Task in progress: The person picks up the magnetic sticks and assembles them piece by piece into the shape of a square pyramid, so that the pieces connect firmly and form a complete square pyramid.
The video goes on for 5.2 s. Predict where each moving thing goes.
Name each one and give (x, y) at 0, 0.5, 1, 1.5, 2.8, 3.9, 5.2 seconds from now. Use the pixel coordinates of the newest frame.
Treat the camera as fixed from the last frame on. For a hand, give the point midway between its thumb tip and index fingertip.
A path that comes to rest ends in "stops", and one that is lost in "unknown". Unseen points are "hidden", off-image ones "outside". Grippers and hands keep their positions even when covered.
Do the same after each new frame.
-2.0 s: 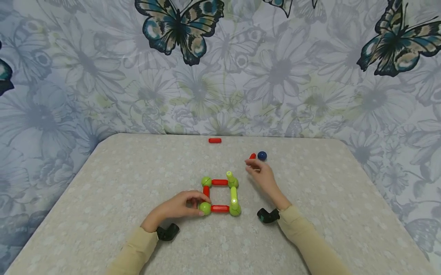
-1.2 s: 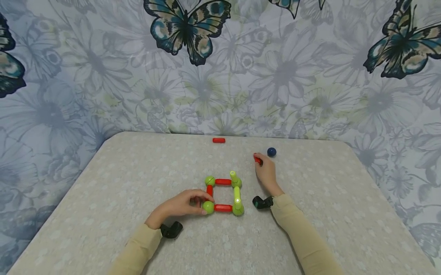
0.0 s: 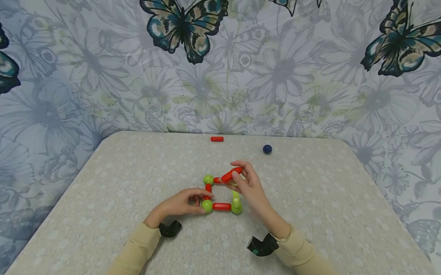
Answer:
red magnetic stick: (232, 174) (213, 198) (213, 201) (213, 200) (213, 202) (243, 198) (243, 198)
red magnetic stick: (217, 139) (217, 139) (217, 139) (217, 139) (217, 139) (217, 139) (200, 175)
lime green magnetic stick: (233, 175) (233, 175) (233, 175) (233, 175) (231, 176) (215, 180) (215, 180)
lime green magnetic stick: (236, 202) (236, 202) (236, 202) (236, 202) (238, 202) (243, 178) (243, 178)
left hand: (203, 204) (203, 202) (203, 202) (203, 203) (207, 181) (201, 150) (196, 177)
right hand: (225, 168) (205, 193) (205, 198) (206, 197) (229, 207) (235, 182) (234, 182)

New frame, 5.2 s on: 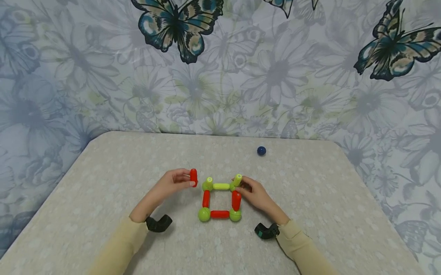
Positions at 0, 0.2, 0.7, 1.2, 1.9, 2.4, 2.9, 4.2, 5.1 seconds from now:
red magnetic stick: (236, 201) (236, 201) (236, 201) (236, 201) (231, 201) (230, 201) (228, 204) stops
red magnetic stick: (194, 178) (201, 195) (207, 201) (208, 201) (213, 201) (213, 200) (211, 207) stops
blue magnetic ball: (261, 150) (261, 150) (261, 150) (261, 150) (261, 150) (261, 150) (261, 150) (261, 151) (220, 185)
left hand: (190, 179) (198, 196) (203, 205) (204, 204) (211, 203) (210, 203) (201, 186) (207, 192) (207, 191)
right hand: (228, 185) (228, 185) (229, 185) (235, 197) (224, 204) (222, 204) unknown

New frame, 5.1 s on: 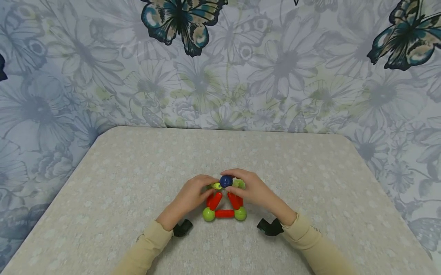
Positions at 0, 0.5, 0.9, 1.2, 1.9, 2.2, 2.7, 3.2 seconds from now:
blue magnetic ball: (226, 181) (222, 188) (225, 190) (225, 190) (225, 190) (225, 190) (227, 192) (229, 192)
lime green magnetic stick: (236, 183) (236, 183) (236, 183) (236, 183) (234, 190) (237, 193) (235, 193) (239, 193)
left hand: (212, 187) (212, 188) (213, 188) (213, 189) (214, 190) (213, 189) (220, 188) (223, 189)
right hand: (219, 181) (216, 189) (228, 200) (227, 199) (228, 191) stops

